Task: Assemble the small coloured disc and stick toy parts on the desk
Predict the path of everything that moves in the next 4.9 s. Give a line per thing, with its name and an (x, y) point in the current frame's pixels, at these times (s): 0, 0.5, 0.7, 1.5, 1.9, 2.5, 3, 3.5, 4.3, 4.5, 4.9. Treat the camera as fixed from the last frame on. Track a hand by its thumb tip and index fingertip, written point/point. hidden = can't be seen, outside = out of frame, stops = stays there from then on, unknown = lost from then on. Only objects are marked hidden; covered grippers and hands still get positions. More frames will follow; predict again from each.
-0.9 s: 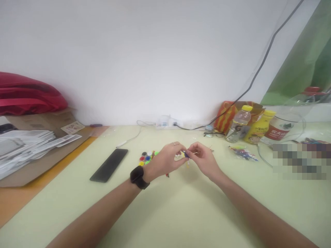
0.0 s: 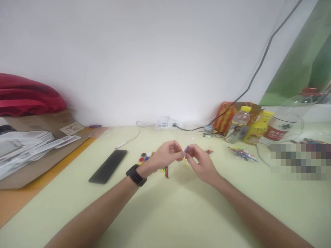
blue toy stick: (187, 151) (190, 148) (186, 159) stops
blue toy disc: (185, 152) hidden hidden hidden hidden hidden hidden hidden hidden hidden (172, 159)
green toy stick: hidden hidden hidden (195, 148) (185, 155) (187, 159) (191, 158) (194, 158) stops
green toy disc: hidden hidden hidden (194, 147) (185, 149) (186, 157) (184, 160) (182, 161) (178, 162) stops
black toy disc: (205, 154) (205, 154) (205, 154) (205, 154) (205, 154) (205, 154) (205, 154) (207, 154) (209, 155) (209, 154) (208, 147)
left hand: (187, 154)/(183, 154) (180, 166)/(180, 165) (179, 173)/(179, 172) (180, 155)/(181, 150) (187, 152)/(187, 150) (187, 160)/(189, 160) (184, 164)/(187, 164) (179, 167)/(177, 168) (175, 162)/(178, 158) (178, 162)/(179, 161) (182, 157)/(184, 154)
right hand: (186, 155)/(186, 155) (192, 151)/(186, 148) (192, 152)/(186, 148) (195, 147)/(193, 148) (186, 150)/(187, 151) (187, 158)/(185, 158) (187, 161)/(188, 159) (200, 150)/(200, 147) (211, 152)/(207, 150) (211, 151)/(207, 149) (211, 146)/(208, 144)

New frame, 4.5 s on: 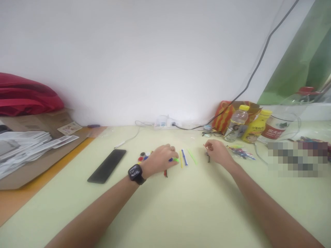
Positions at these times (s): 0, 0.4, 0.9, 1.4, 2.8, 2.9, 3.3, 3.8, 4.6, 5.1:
black toy stick: (208, 156) (205, 146) (213, 145) (212, 141) (176, 172) (177, 156) (178, 157) (177, 160) (183, 151) (188, 158)
black toy disc: (207, 154) (206, 146) (213, 143) (213, 141) (179, 169) (174, 158) (176, 158) (176, 161) (174, 168) (175, 173)
red toy disc: hidden (208, 148) (211, 145) (202, 145) stops
left hand: (177, 161)/(178, 161) (181, 157)/(183, 153) (181, 158)/(183, 156) (182, 159)/(184, 154) (180, 168)/(183, 169) (175, 157)/(178, 158) (178, 161)/(174, 160) (179, 164)/(178, 161) (177, 172)/(175, 169) (175, 175)/(177, 175)
right hand: (210, 150)/(206, 148) (210, 145)/(207, 143) (215, 142)/(212, 141) (215, 137)/(210, 136) (184, 158)/(180, 161) (183, 159)/(178, 157) (177, 161)/(176, 161) (181, 166)/(179, 167) (185, 158)/(179, 151) (193, 153)/(190, 150)

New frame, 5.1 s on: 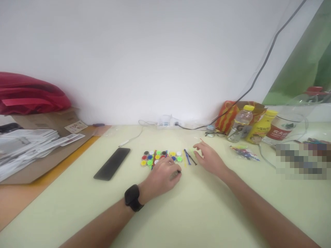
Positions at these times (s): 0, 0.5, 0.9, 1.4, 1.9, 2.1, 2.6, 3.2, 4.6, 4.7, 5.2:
black toy stick: (191, 158) (191, 158) (191, 158) (191, 158) (191, 158) (191, 158) (191, 157) (184, 157) (184, 160) (184, 161) (182, 157)
black toy disc: (179, 172) (175, 164) hidden hidden hidden (173, 163) stops
red toy stick: (203, 141) (205, 143) (204, 146) (183, 160) (187, 152) (202, 148) hidden hidden hidden hidden hidden
red toy disc: (206, 145) (206, 145) (206, 148) (182, 160) (181, 172) (185, 182) hidden hidden (178, 163) stops
left hand: (178, 174)/(180, 174) (175, 166)/(176, 170) (177, 166)/(179, 168) (180, 167)/(184, 159) (183, 176)/(180, 177) (187, 184)/(186, 186) (182, 176)/(185, 175) (179, 174)/(185, 165) (171, 167)/(171, 150) (174, 168)/(175, 152) (175, 165)/(177, 152)
right hand: (196, 153)/(193, 149) (206, 148)/(204, 149) (207, 148)/(204, 148) (182, 162)/(183, 162) (192, 157)/(186, 157) (202, 153)/(200, 157) (187, 158)/(188, 154) (184, 162)/(181, 158) (180, 168)/(176, 159) (180, 168)/(175, 160) (183, 162)/(180, 155)

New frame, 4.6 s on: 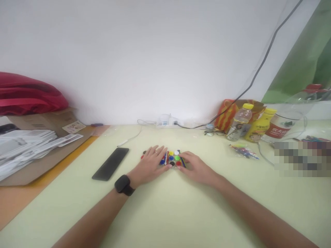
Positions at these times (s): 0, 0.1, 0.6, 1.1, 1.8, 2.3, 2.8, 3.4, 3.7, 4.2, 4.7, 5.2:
small clear plastic bag: (244, 152) (244, 152) (244, 152) (243, 151) (212, 145) (214, 142) (216, 133) hidden hidden hidden hidden hidden
yellow toy stick: hidden hidden hidden hidden hidden hidden hidden (203, 150) (201, 148) (213, 155) (216, 149) (205, 139)
yellow toy disc: hidden hidden hidden hidden hidden hidden hidden hidden hidden (213, 155) (216, 149) (205, 141)
left hand: (170, 167)/(169, 150) (173, 167)/(174, 151) (173, 165)/(176, 152) (176, 167)/(179, 155) (176, 166)/(180, 156) (175, 164)/(180, 156) (176, 164)/(180, 156) (175, 163)/(179, 156) (175, 164)/(179, 155) (176, 163)/(181, 155) (190, 150)/(190, 152) (202, 145)/(203, 139)
right hand: (179, 168)/(175, 158) (179, 168)/(174, 159) (182, 161)/(179, 155) (245, 147)/(247, 147) (219, 136)/(216, 132) (222, 136)/(217, 134) (226, 132)/(220, 133) unknown

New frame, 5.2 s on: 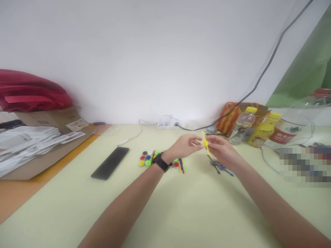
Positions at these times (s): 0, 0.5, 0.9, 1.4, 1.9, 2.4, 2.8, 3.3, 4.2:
yellow toy stick: (205, 142) (195, 148) (202, 149) (199, 146) (200, 154) stops
yellow toy disc: (205, 143) (196, 148) (198, 151) (195, 147) (189, 156) stops
black toy stick: (214, 165) (214, 165) (214, 165) (214, 165) (214, 165) (220, 163) (216, 149) (204, 146) (203, 151)
black toy disc: (213, 163) hidden hidden hidden hidden hidden (216, 148) (203, 145) (201, 148)
left hand: (203, 147)/(204, 142) (199, 153)/(197, 151) (201, 156)/(200, 155) (198, 158)/(194, 156) (193, 160)/(190, 156) (192, 152)/(190, 150) (198, 150)/(198, 145) (205, 147)/(201, 147) (202, 150)/(207, 148)
right hand: (207, 142)/(206, 139) (196, 148)/(196, 148) (197, 154)/(196, 152) (200, 155)/(195, 149) (217, 157)/(220, 157) (221, 159)/(218, 159) (212, 145)/(212, 145) (204, 142)/(205, 146) (202, 149)/(203, 150)

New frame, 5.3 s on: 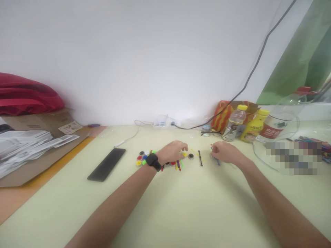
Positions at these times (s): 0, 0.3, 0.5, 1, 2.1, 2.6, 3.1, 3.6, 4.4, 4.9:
black toy stick: (200, 158) (200, 158) (200, 158) (200, 158) (200, 158) (200, 158) (200, 158) (198, 151) (202, 156) (202, 156)
blue toy stick: (217, 159) (213, 154) (210, 147) (194, 145) (196, 149) (199, 154) (203, 156) (200, 152) (203, 156) (203, 156)
blue toy disc: hidden (212, 151) (212, 148) (194, 144) (195, 148) (195, 152) (193, 167) (188, 159) (185, 158) (185, 158)
green toy stick with disc: (225, 164) (225, 164) (225, 164) (225, 164) (225, 164) (225, 164) (225, 164) (225, 164) (225, 164) (219, 153)
left hand: (186, 158)/(188, 153) (192, 158)/(193, 156) (192, 156)/(193, 152) (198, 149)/(201, 146) (195, 152)/(198, 151) (196, 157)/(197, 155) (194, 171)/(196, 170) (191, 164)/(193, 156) (190, 161)/(194, 156) (190, 157)/(194, 151)
right hand: (215, 155)/(218, 155) (214, 150)/(216, 151) (213, 146)/(216, 148) (193, 146)/(201, 147) (199, 152)/(196, 146) (199, 154)/(198, 151) (201, 152)/(201, 146) (203, 156)/(197, 151) (215, 150)/(217, 152) (218, 156)/(218, 153)

